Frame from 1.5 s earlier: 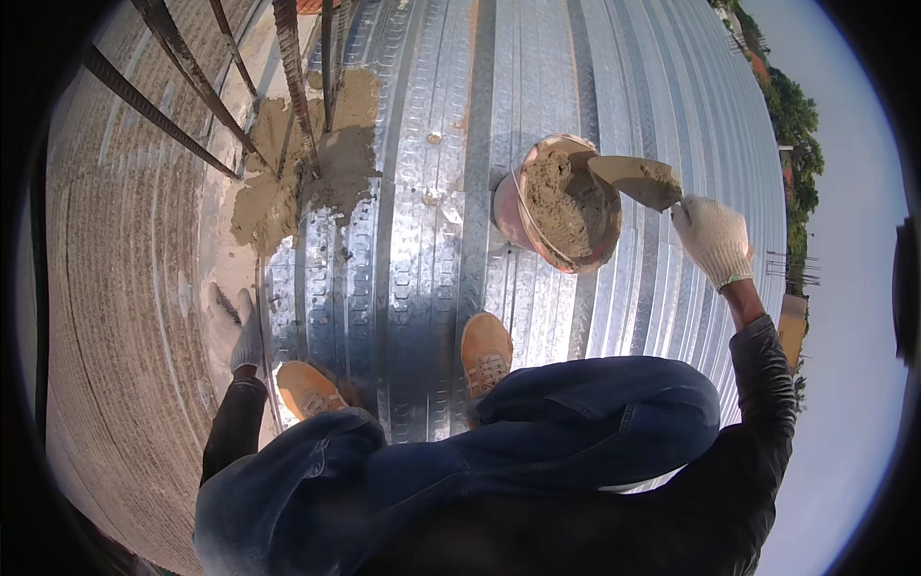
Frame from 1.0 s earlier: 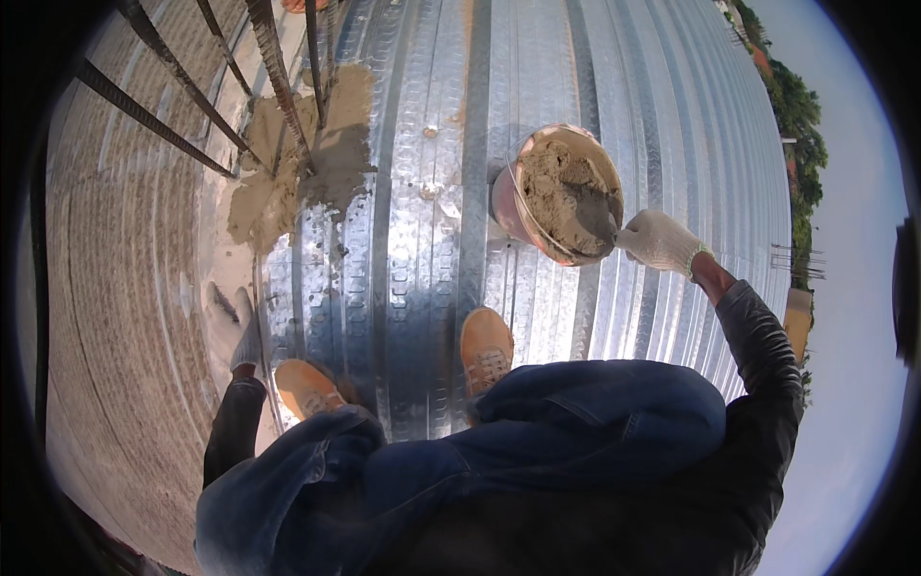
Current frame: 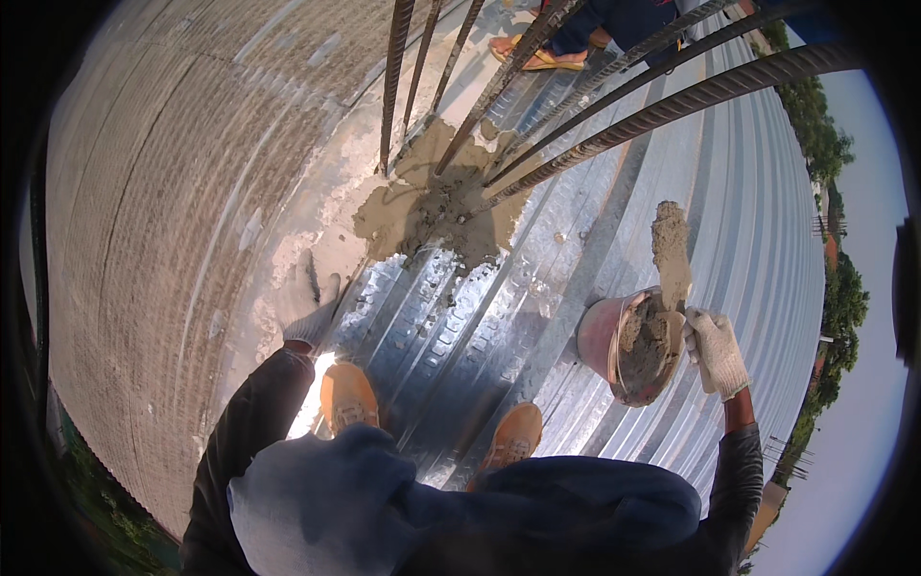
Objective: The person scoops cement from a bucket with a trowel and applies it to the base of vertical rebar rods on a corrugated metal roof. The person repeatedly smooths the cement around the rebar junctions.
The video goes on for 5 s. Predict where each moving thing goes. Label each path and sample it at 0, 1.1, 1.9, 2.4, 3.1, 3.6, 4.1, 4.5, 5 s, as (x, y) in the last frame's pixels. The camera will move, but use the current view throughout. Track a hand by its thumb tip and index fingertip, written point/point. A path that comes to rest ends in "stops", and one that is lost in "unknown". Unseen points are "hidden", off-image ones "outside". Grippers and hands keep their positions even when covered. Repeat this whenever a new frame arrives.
cement trowel with wooden handle: (672, 266) (522, 100) (539, 138) (537, 138) (525, 151) (524, 152) (595, 232) (512, 313) (472, 182)
left hand: (331, 276)/(303, 248) (339, 286)/(312, 265) (339, 282)/(315, 263) (340, 280)/(313, 253) stops
right hand: (691, 307)/(687, 332) (576, 110)/(571, 102) (590, 138)/(583, 127) (591, 128)/(588, 117) (589, 143)/(580, 132) (585, 143)/(580, 136) (606, 275)/(607, 282) (543, 369)/(540, 373) (479, 200)/(454, 202)

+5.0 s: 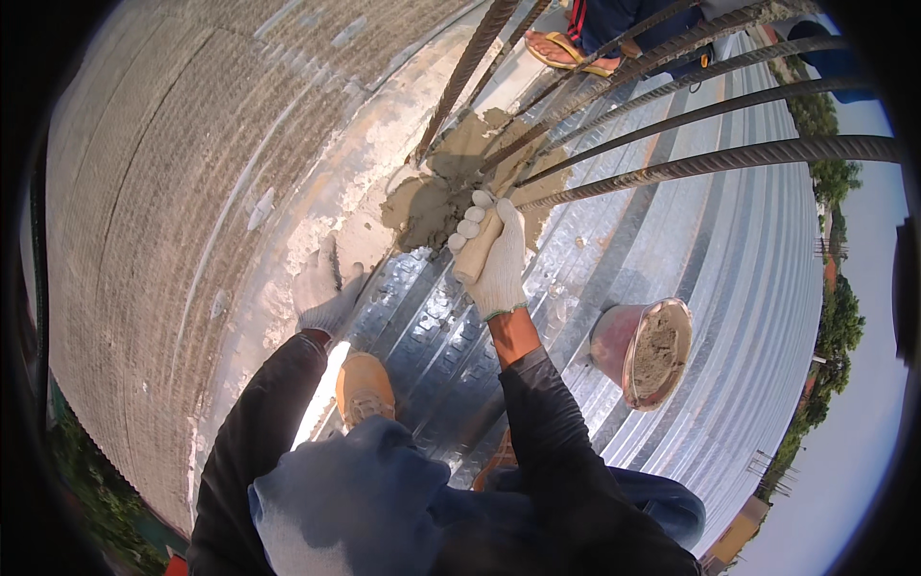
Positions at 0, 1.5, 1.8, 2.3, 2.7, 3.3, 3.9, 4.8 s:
cement trowel with wooden handle: (501, 180) (450, 227) (414, 222) (431, 177) (445, 170) (417, 203) (383, 274) (496, 283)
right hand: (505, 199)/(481, 198) (434, 260)/(419, 264) (393, 258)/(372, 256) (444, 166)/(434, 173) (431, 183)/(422, 193) (414, 224)/(403, 233) (392, 326)/(398, 337) (540, 326)/(551, 316)

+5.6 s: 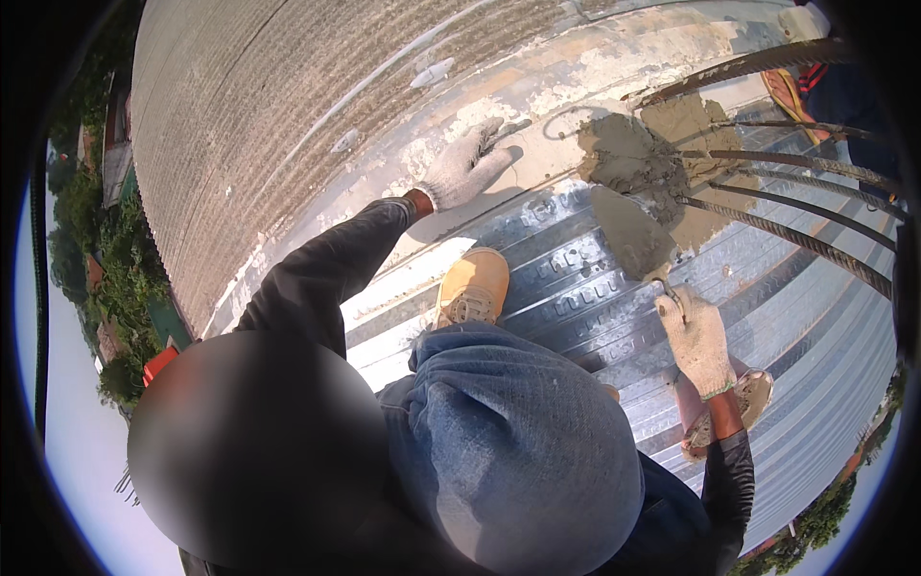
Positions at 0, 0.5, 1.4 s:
cement trowel with wooden handle: (638, 243) (642, 277) (625, 269)
left hand: (503, 158)/(490, 123) (380, 240)/(358, 225) (392, 242)/(371, 229)
right hand: (659, 301)/(670, 301) (656, 334)/(665, 331) (647, 322)/(650, 317)

